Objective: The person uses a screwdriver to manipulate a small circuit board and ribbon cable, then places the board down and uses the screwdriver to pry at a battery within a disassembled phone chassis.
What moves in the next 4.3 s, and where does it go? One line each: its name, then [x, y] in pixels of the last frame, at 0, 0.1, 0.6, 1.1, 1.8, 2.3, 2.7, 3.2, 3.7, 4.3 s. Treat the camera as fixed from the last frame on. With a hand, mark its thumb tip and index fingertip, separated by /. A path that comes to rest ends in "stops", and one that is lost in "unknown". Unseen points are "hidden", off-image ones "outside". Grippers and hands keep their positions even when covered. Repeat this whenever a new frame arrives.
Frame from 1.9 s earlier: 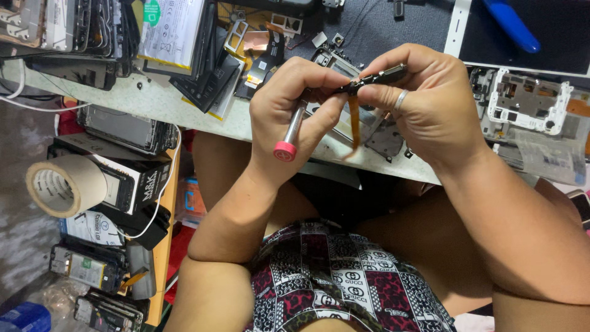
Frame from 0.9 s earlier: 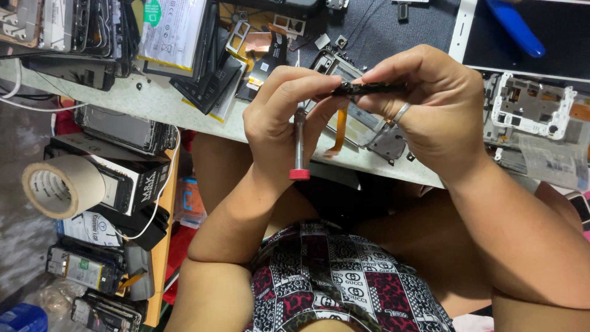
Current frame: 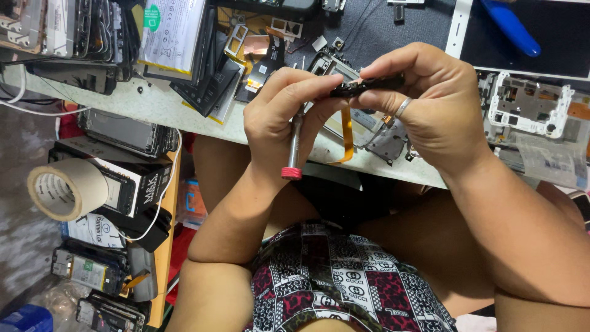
silver screwdriver with red cap: [297, 129] [297, 128] [297, 125] [300, 134] [300, 125] [284, 122] [300, 130] [273, 113] [259, 110] [297, 119]
small green circuit board with orange ribbon cable: [368, 85] [368, 84] [367, 90] [367, 91] [368, 91] [362, 72] [365, 72] [373, 72] [371, 72] [369, 68]
black plastic board cover: [369, 87] [369, 86] [366, 92] [365, 93] [368, 93] [361, 78] [364, 78] [344, 52] [326, 42] [366, 77]
left hand: [342, 97]/[335, 74] [341, 96]/[332, 75] [335, 90]/[331, 79] [339, 94]/[338, 80] [334, 93]/[335, 75] [332, 94]/[320, 70] [343, 99]/[330, 67] [324, 90]/[317, 68] [308, 83]/[302, 59] [344, 98]/[335, 65]
right hand: [366, 96]/[370, 72] [366, 95]/[371, 72] [386, 79]/[376, 74] [383, 82]/[373, 77] [396, 75]/[375, 76] [377, 89]/[370, 50] [375, 96]/[376, 64] [383, 85]/[382, 61] [380, 80]/[375, 54] [381, 81]/[379, 50]

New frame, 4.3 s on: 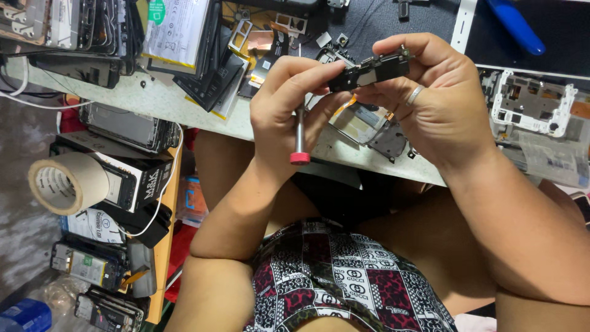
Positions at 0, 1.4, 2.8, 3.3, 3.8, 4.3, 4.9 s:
silver screwdriver with red cap: [300, 115] [292, 108] [256, 88] [269, 76] [272, 5] outside [266, 11]
small green circuit board with orange ribbon cable: [372, 65] [358, 52] [332, 22] [345, 7] outside outside outside
black plastic board cover: [369, 74] [356, 58] [306, 20] [315, 7] outside outside outside
left hand: [347, 95]/[338, 61] [334, 77]/[322, 47] [302, 59]/[278, 50] [314, 39]/[299, 35] outside outside outside
right hand: [383, 77]/[382, 47] [382, 64]/[383, 24] [369, 56]/[385, 30] [355, 36]/[372, 7] outside outside outside

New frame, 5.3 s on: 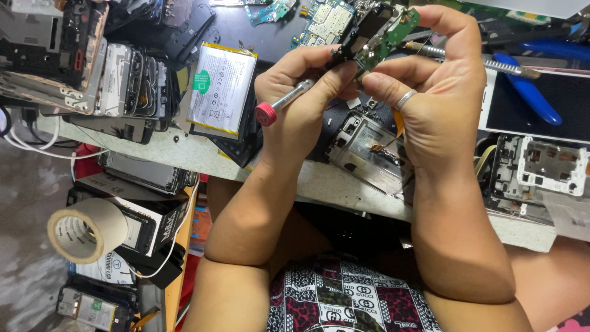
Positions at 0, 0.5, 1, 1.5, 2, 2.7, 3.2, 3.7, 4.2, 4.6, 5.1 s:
silver screwdriver with red cap: [291, 95] [297, 105] [299, 107] [294, 103] [296, 102] [295, 101] [296, 102] [289, 97] [293, 100] stops
black plastic board cover: [362, 34] [371, 52] [373, 56] [365, 53] [367, 54] [366, 54] [364, 52] [357, 43] [363, 47] [367, 53] [370, 57]
left hand: [346, 67]/[343, 54] [356, 75]/[352, 65] [353, 76]/[352, 68] [348, 74]/[349, 63] [350, 75]/[352, 66] [347, 74]/[350, 61] [347, 71]/[348, 61] [344, 67]/[345, 58] [347, 70]/[348, 60] [349, 72]/[350, 64] [351, 77]/[353, 68]
right hand: [367, 80]/[420, 15] [370, 81]/[421, 20] [370, 77]/[424, 17] [366, 82]/[416, 27] [369, 78]/[417, 25] [368, 80]/[415, 25] [367, 75]/[417, 19] [368, 75]/[416, 26] [365, 78]/[418, 22] stops

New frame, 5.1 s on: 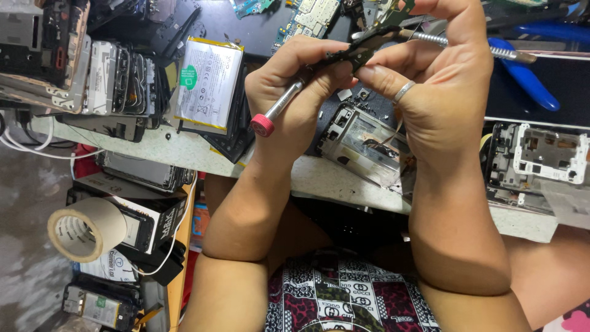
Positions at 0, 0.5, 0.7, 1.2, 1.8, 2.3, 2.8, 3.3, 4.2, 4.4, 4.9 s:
silver screwdriver with red cap: [287, 96] [286, 96] [286, 97] [286, 96] [284, 101] [283, 95] [287, 99] [291, 99] [297, 102] [299, 101] [303, 98]
small green circuit board with orange ribbon cable: [384, 28] [384, 30] [384, 31] [385, 30] [392, 34] [382, 29] [385, 27] [391, 29] [402, 38] [402, 40] [394, 43]
black plastic board cover: [361, 45] [359, 47] [359, 47] [360, 47] [359, 57] [350, 39] [357, 49] [363, 52] hidden hidden hidden
right hand: [361, 70]/[415, 8] [361, 71]/[413, 7] [360, 72]/[413, 7] [361, 70]/[415, 1] [366, 72]/[424, 12] [357, 69]/outside [361, 63]/outside [363, 70]/outside [372, 68]/[403, 31] [366, 64]/[398, 30] [363, 63]/[398, 29]

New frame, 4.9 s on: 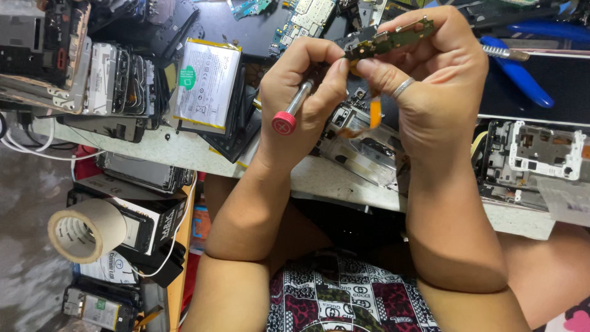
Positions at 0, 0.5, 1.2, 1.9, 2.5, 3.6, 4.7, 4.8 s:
silver screwdriver with red cap: [300, 97] [298, 100] [286, 97] [285, 95] [287, 95] [282, 84] stops
small green circuit board with orange ribbon cable: [389, 41] [382, 51] [375, 57] [377, 58] [382, 55] [366, 57] [370, 70] [371, 70]
left hand: [343, 64]/[340, 68] [349, 66]/[346, 63] [344, 73]/[342, 72] [340, 63]/[338, 65] [343, 66]/[344, 57] [339, 61]/[338, 59] [342, 62]/[342, 53] [341, 62]/[341, 54]
right hand: [358, 61]/[392, 26] [365, 66]/[380, 35] [362, 69]/[377, 45] [351, 67]/[381, 43] [361, 59]/[382, 31] [365, 55]/[377, 38] [370, 56]/[382, 37] [371, 55]/[385, 35]

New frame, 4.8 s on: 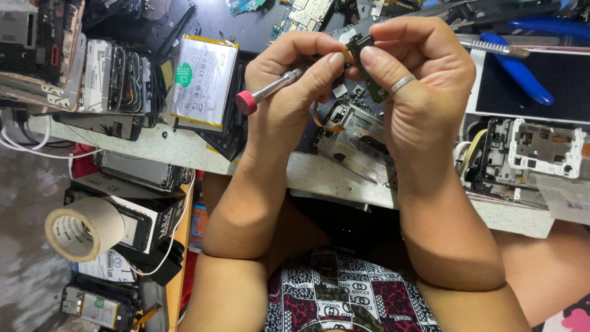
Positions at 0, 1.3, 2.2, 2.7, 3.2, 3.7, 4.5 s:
small green circuit board with orange ribbon cable: [367, 66] [360, 61] [359, 57] [357, 52] [358, 53] [352, 61] [360, 57]
right hand: [367, 51]/[381, 31] [357, 57]/[372, 40] [355, 56]/[373, 39] [351, 62]/[374, 43] [349, 59]/[380, 39] [350, 69]/[397, 45] [354, 61]/[370, 40]

